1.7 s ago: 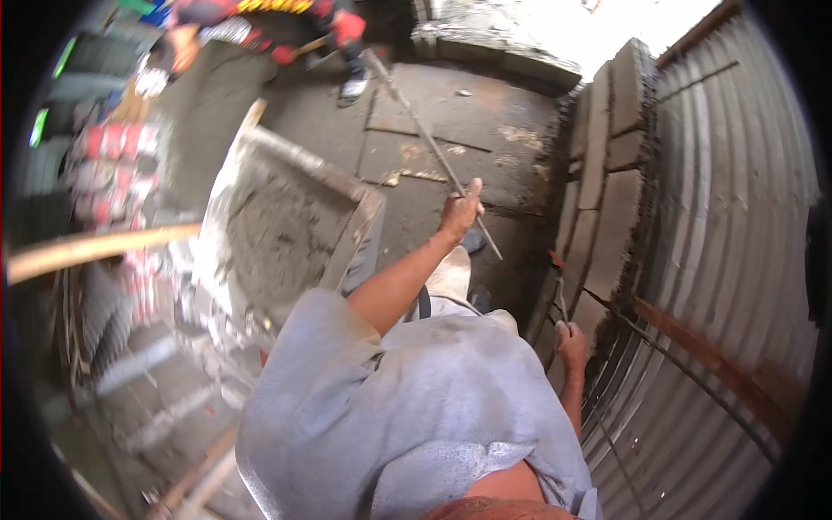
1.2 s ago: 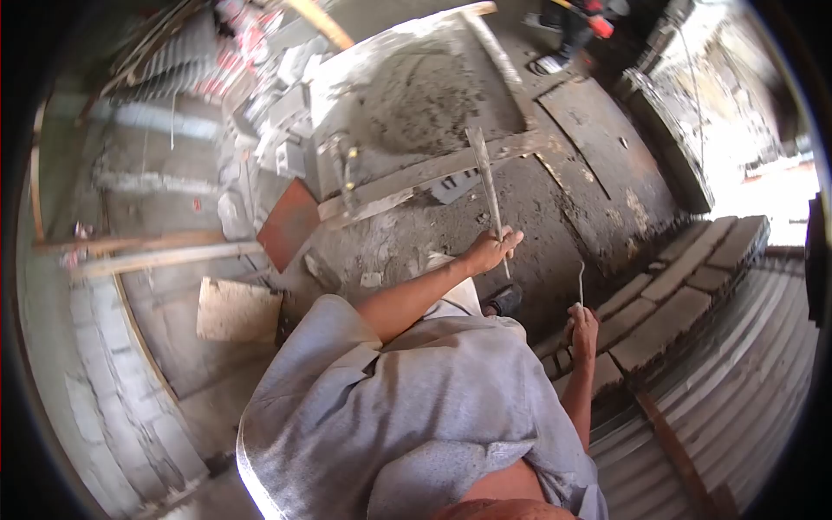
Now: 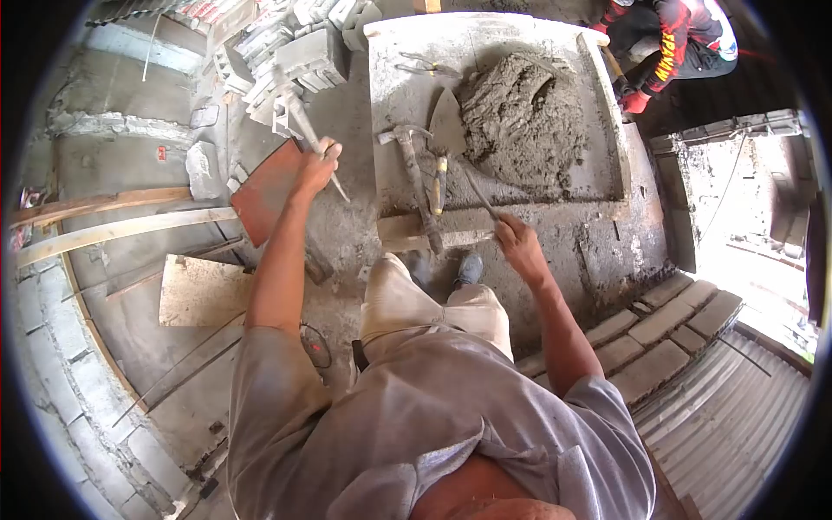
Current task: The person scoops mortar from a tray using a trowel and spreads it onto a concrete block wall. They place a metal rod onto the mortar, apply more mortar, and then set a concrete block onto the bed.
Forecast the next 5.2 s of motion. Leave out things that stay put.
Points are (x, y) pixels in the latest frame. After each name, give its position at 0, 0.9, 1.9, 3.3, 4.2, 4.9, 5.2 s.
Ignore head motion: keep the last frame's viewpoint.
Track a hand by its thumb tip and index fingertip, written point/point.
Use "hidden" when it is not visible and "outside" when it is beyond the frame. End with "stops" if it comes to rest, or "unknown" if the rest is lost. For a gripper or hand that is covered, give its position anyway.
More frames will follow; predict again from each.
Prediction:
straight metal rod: (315, 143) (433, 39) (370, 56) stops
short hooked metal bar: (482, 198) (419, 65) (416, 73) stops
trowel with yellow handle: (446, 136) (446, 136) (446, 136) (413, 103) (450, 115) (547, 358) (561, 327)
left hand: (338, 143)/(337, 146) (407, 53)/(412, 41) (364, 68)/(350, 59) (375, 130)/(384, 118) (406, 146)/(410, 125) (489, 260)/(492, 238) (487, 236)/(495, 213)
right hand: (499, 228)/(496, 214) (401, 76)/(416, 61) (474, 186)/(477, 184) (464, 191)/(473, 185) (439, 177)/(443, 191) (529, 385)/(531, 387) (540, 369)/(541, 368)

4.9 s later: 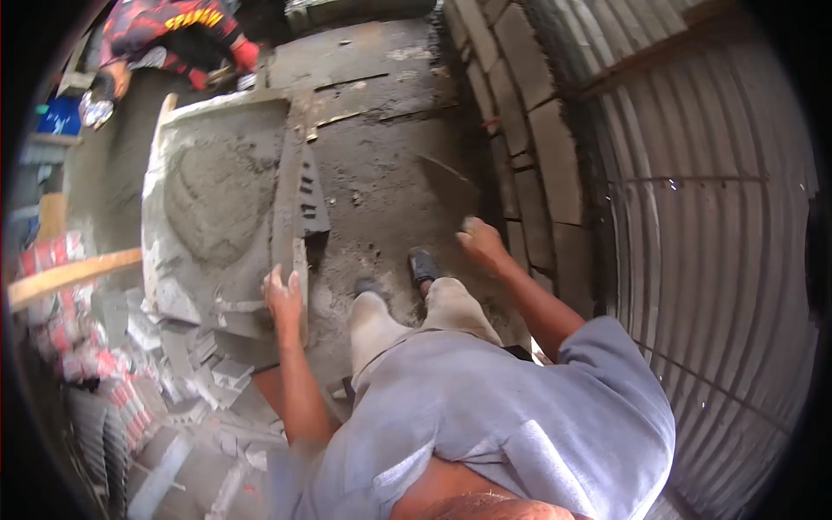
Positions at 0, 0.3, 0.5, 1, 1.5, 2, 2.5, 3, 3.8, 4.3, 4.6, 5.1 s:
trowel with yellow handle: (451, 195) (400, 181) (316, 166) (260, 185) (233, 205) (317, 227) (519, 319) (581, 377) (621, 332) (617, 321) (613, 327) (614, 331)
left hand: (297, 271)/(280, 263) (287, 262)/(267, 252) (284, 264)/(264, 253) (278, 267)/(258, 255) (285, 266)/(267, 252) (294, 265)/(274, 254) (361, 295)/(341, 279) (522, 316)/(518, 298) (614, 320)/(607, 319) (619, 316)/(623, 319) (619, 309)/(626, 314) (621, 309)/(622, 314)
right hand: (461, 232)/(470, 227) (427, 225)/(432, 220) (340, 184)/(351, 176) (255, 209)/(262, 206) (243, 215)/(255, 216) (342, 260)/(350, 258) (522, 361)/(520, 357) (567, 397)/(563, 399) (621, 350)/(619, 353) (614, 347)/(616, 344) stops

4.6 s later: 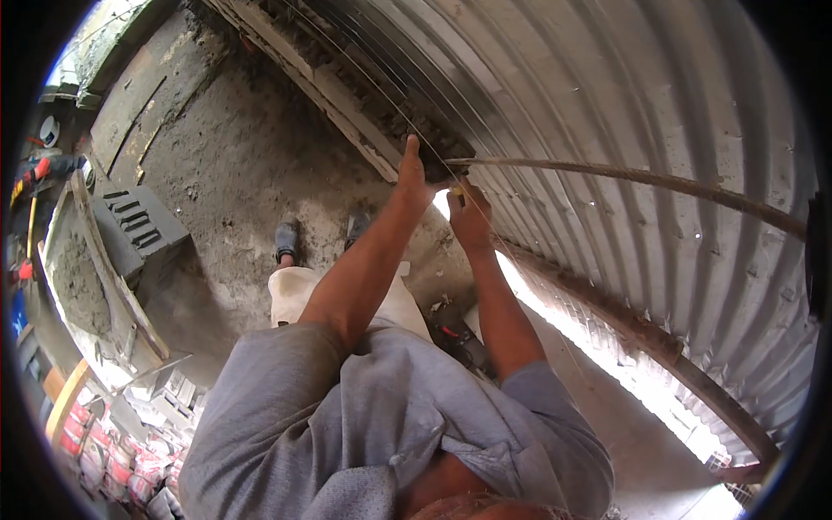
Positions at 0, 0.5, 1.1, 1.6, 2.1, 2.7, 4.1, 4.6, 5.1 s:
trowel with yellow handle: (445, 159) (446, 163) (469, 178) (478, 180) (434, 185) (292, 244) (50, 256) (66, 281) (62, 320)
left hand: (411, 129)/(447, 129) (425, 127)/(443, 132) (434, 151)/(422, 151) (429, 159)/(416, 150) (314, 220)/(300, 210) (178, 323)/(179, 318) (132, 377)/(148, 389) (98, 346)/(91, 346) (102, 364)/(100, 368)
right hand: (451, 190)/(462, 173) (444, 194)/(451, 183) (459, 215)/(470, 200) (464, 228)/(469, 223) (438, 226)/(446, 224) (321, 281)/(331, 292) (47, 246)/(50, 234) (69, 277)/(71, 269) (62, 316)/(65, 311)

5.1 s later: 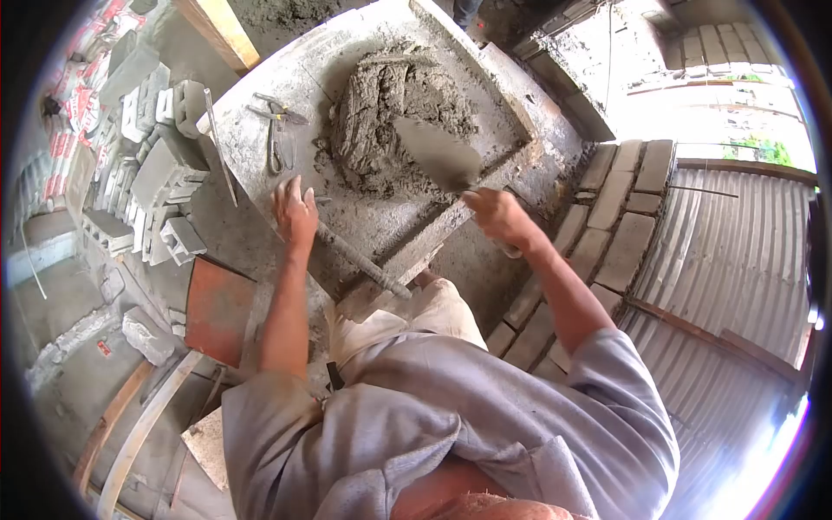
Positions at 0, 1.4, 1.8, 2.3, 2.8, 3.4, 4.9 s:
trowel with yellow handle: (441, 157) (445, 142) (487, 183) (549, 374) (564, 436) (561, 429) (426, 157)
left hand: (310, 187)/(298, 174) (323, 236)/(292, 246) (322, 218)/(294, 204) (435, 287)/(428, 263) (494, 370)/(490, 350) (489, 374)/(489, 359) (327, 268)/(314, 272)
right hand: (472, 200)/(468, 198) (457, 161)/(460, 181) (499, 225)/(490, 241) (534, 394)/(519, 397) (554, 445)/(549, 449) (547, 443)/(546, 440) (454, 183)/(463, 183)

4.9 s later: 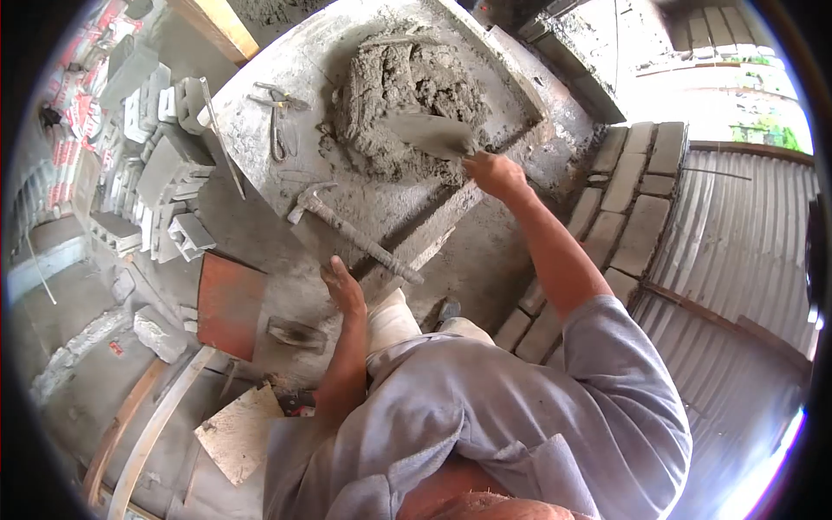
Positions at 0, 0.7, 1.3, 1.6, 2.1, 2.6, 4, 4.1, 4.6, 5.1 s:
trowel with yellow handle: (434, 136) (440, 132) (461, 125) (533, 157) (596, 324) (602, 385) (577, 396) (569, 398) (577, 258) (415, 103)
left hand: (336, 255)/(322, 260) (337, 253)/(320, 264) (324, 253)/(297, 263) (397, 166)/(382, 152) (486, 217)/(469, 196) (551, 290)/(541, 272) (525, 274)/(515, 257) (522, 279)/(512, 262) (396, 266)/(353, 258) (348, 244)/(315, 256)
right hand: (464, 162)/(474, 163) (460, 144)/(469, 154) (480, 153)/(477, 174) (544, 196)/(532, 213) (585, 343)/(574, 349) (595, 397)/(586, 399) (566, 412)/(563, 414) (559, 419)/(558, 419) (578, 297)/(577, 299) (449, 129)/(445, 127)

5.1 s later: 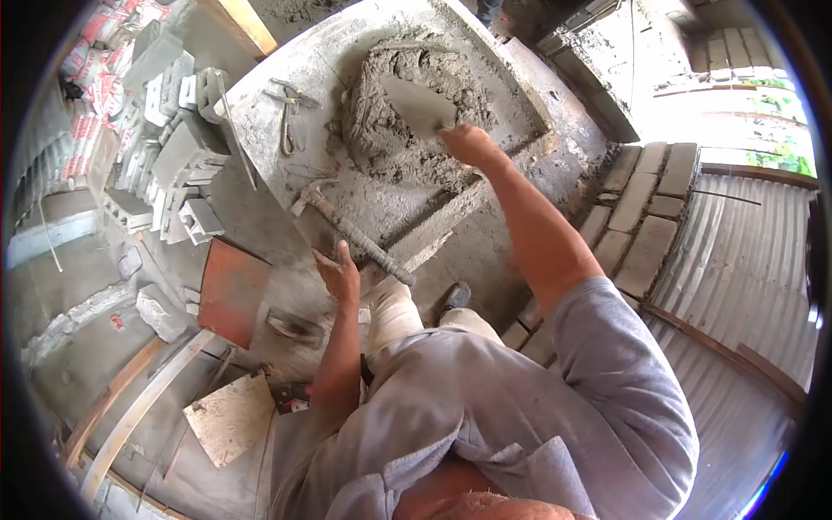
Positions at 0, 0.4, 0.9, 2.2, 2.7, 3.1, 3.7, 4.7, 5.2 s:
trowel with yellow handle: (421, 108) (487, 66) (445, 130) (446, 116) (487, 138) (576, 273) (597, 400) (617, 384) (614, 388)
left hand: (344, 239)/(313, 248) (346, 239)/(313, 248) (346, 236)/(312, 245) (340, 234)/(315, 256) (313, 217)/(283, 212) (371, 165)/(339, 147) (550, 286)/(537, 265) (622, 358)/(613, 341) (620, 361)/(612, 365)
right hand: (453, 135)/(449, 133) (510, 103)/(516, 104) (480, 152)/(483, 150) (456, 134)/(467, 145) (507, 167)/(502, 182) (570, 304)/(557, 309) (588, 410)/(578, 412) (608, 396)/(612, 394) (607, 401)/(611, 400)

